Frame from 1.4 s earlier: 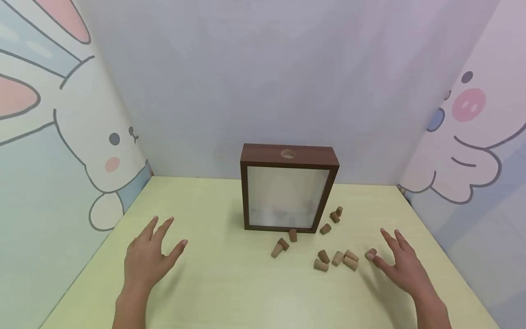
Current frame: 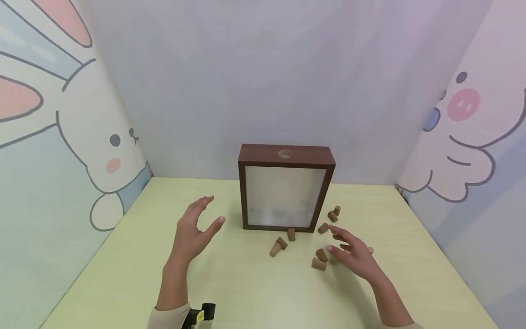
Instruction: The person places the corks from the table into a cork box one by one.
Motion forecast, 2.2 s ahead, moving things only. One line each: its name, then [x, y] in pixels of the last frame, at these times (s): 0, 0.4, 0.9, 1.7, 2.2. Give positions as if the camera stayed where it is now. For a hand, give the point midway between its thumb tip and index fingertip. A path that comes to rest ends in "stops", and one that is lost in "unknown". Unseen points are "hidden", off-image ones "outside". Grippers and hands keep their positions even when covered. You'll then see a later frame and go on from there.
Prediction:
left hand: [216, 212] [224, 205] [230, 191] [239, 164] [243, 153]
right hand: [331, 240] [318, 236] [305, 231] [292, 239] [283, 244]

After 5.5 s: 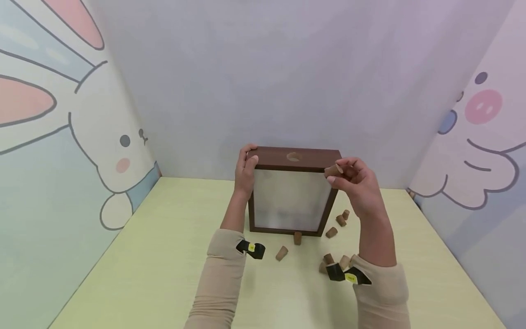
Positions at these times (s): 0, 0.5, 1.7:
brown cork: [333, 171] [331, 153] [297, 152]
right hand: [336, 174] [333, 155] [299, 147]

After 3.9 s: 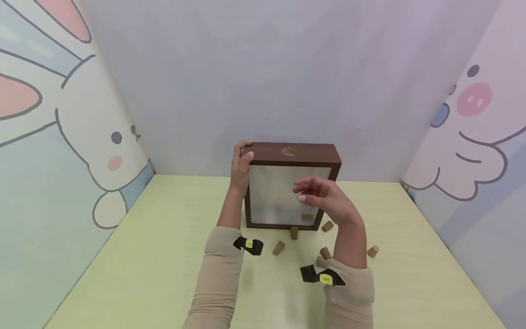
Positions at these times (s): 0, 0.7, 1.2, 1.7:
right hand: [298, 193] [291, 220] [289, 236] [282, 246]

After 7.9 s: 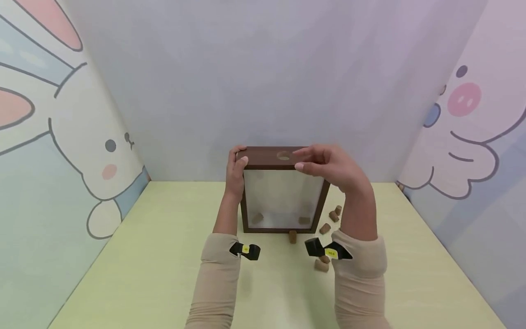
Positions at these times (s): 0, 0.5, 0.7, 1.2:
right hand: [298, 162] [303, 186] [304, 196] [301, 213]

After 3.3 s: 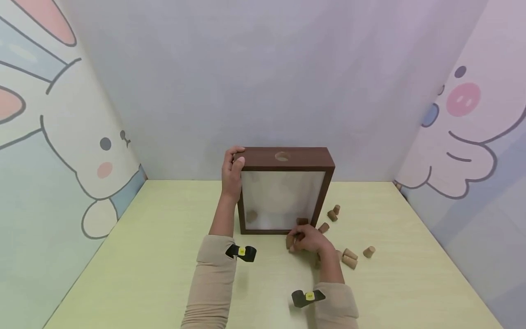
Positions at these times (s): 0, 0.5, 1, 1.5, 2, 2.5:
brown cork: [290, 240] [290, 234] [292, 224] [293, 220] [301, 205] [313, 185]
right hand: [291, 245] [291, 239] [292, 230] [293, 224] [304, 208] [317, 189]

